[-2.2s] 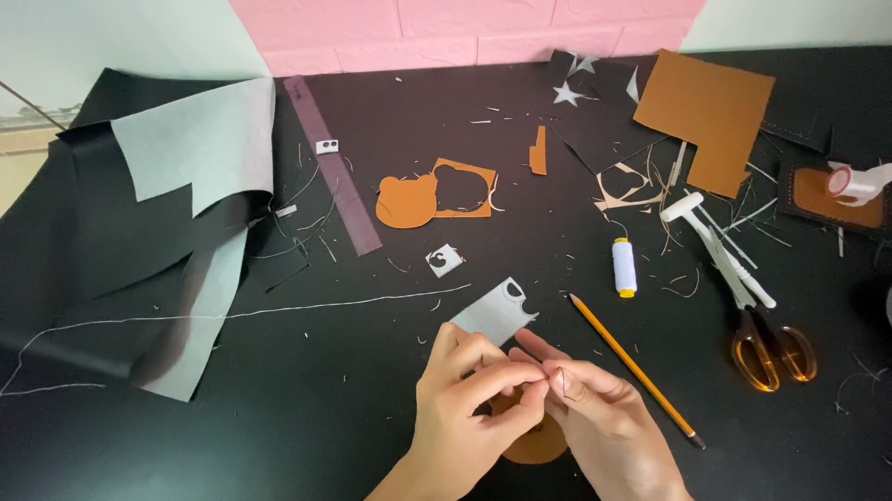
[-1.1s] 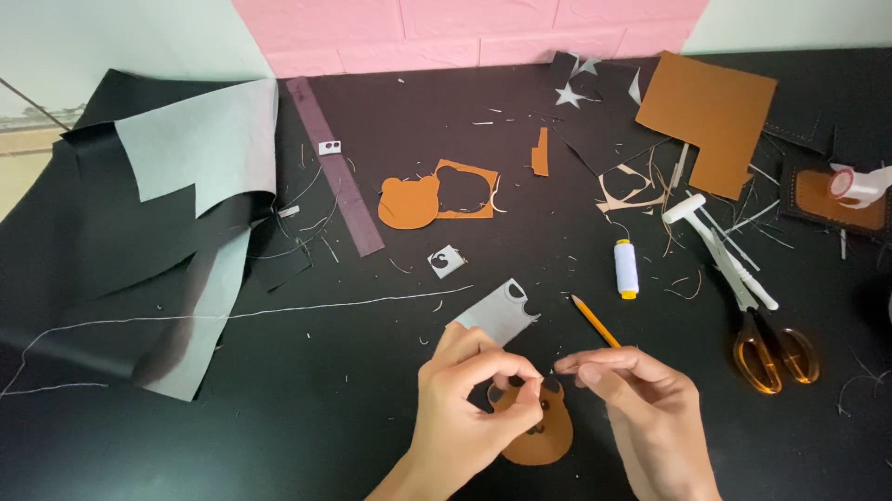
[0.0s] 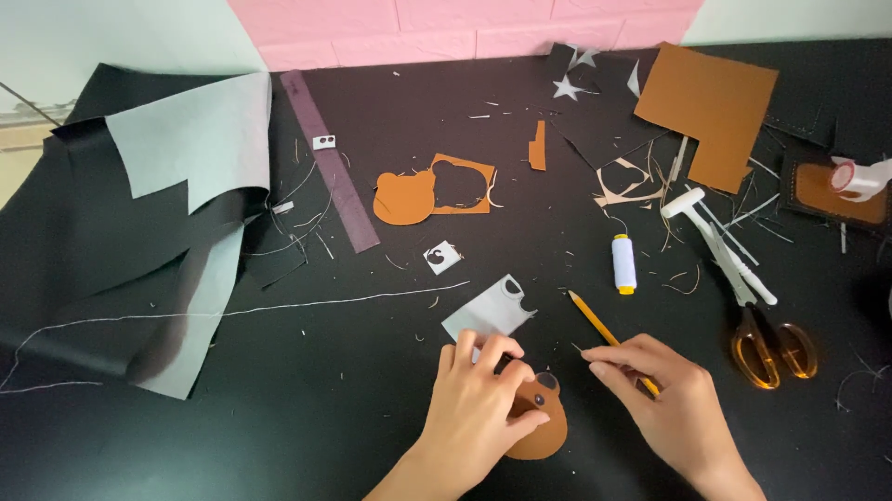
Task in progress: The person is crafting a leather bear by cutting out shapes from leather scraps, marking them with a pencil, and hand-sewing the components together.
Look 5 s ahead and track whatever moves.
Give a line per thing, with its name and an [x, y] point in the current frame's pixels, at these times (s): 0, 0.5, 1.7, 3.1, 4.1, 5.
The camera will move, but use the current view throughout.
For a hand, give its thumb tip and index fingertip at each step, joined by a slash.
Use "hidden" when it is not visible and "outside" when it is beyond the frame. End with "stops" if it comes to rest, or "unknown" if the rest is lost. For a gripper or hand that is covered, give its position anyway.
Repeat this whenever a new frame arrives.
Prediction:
brown leather bear cutout with black face details: [528, 417] [528, 418] [518, 412] [517, 409] [515, 405] [516, 402]
tiny thin beige leather strip: [578, 349] [547, 376] [539, 354] [535, 361] [531, 359] [531, 355]
left hand: [543, 414]/[522, 385] [547, 408]/[534, 385] [531, 376]/[535, 376] [528, 373]/[532, 376] [525, 370]/[530, 374] [521, 364]/[525, 369]
right hand: [596, 370]/[582, 358] [566, 388]/[548, 389] [555, 371]/[542, 383] [548, 375]/[538, 382] [543, 371]/[532, 378] [542, 370]/[531, 373]

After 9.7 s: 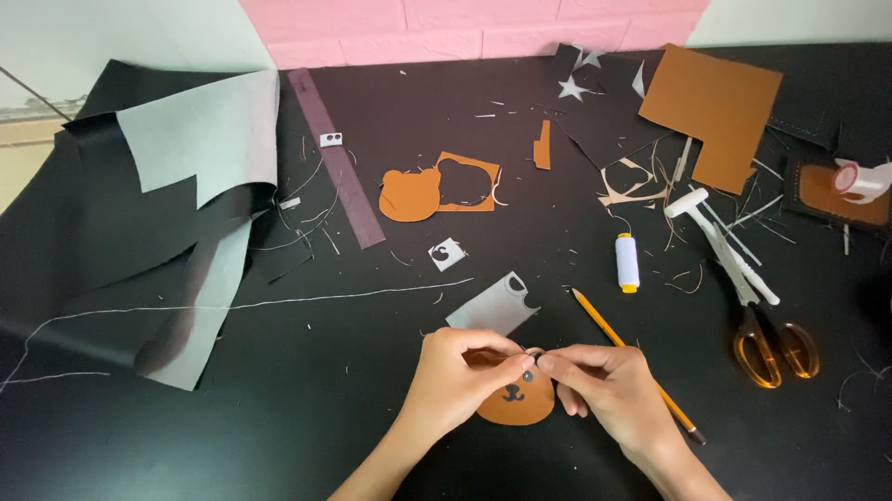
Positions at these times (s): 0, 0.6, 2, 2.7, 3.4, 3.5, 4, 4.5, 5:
brown leather bear cutout with black face details: [513, 388] [512, 387] [515, 401] [517, 406] [519, 414] [519, 416] [524, 425] [527, 426] [522, 420]
tiny thin beige leather strip: [534, 349] [533, 348] [537, 354] [539, 358] [543, 364] stops
left hand: [530, 360]/[532, 361] [525, 360]/[530, 360] [531, 364]/[534, 366] [530, 364]/[533, 376] [535, 371]/[543, 374] [534, 371]/[545, 367] [542, 376]/[550, 372] [545, 378]/[552, 373] [539, 369]/[546, 377]
right hand: [545, 358]/[529, 367] [544, 363]/[531, 366] [559, 366]/[544, 367] [559, 374]/[544, 371] [560, 372]/[550, 372] [561, 374]/[548, 372] [563, 377]/[549, 378] [569, 375]/[556, 386] [555, 376]/[545, 367]

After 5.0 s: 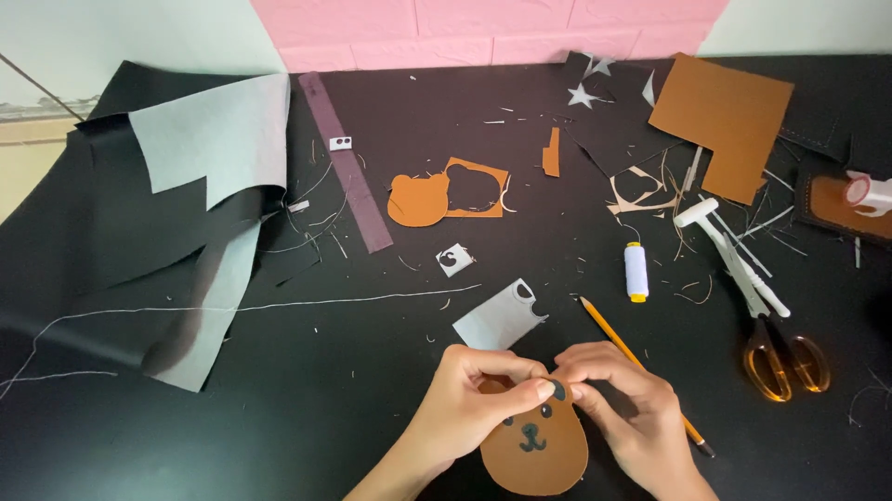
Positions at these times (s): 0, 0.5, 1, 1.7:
left hand: [550, 382]/[557, 390] [550, 381]/[544, 403] [547, 381]/[545, 398] [537, 377]/[541, 393]

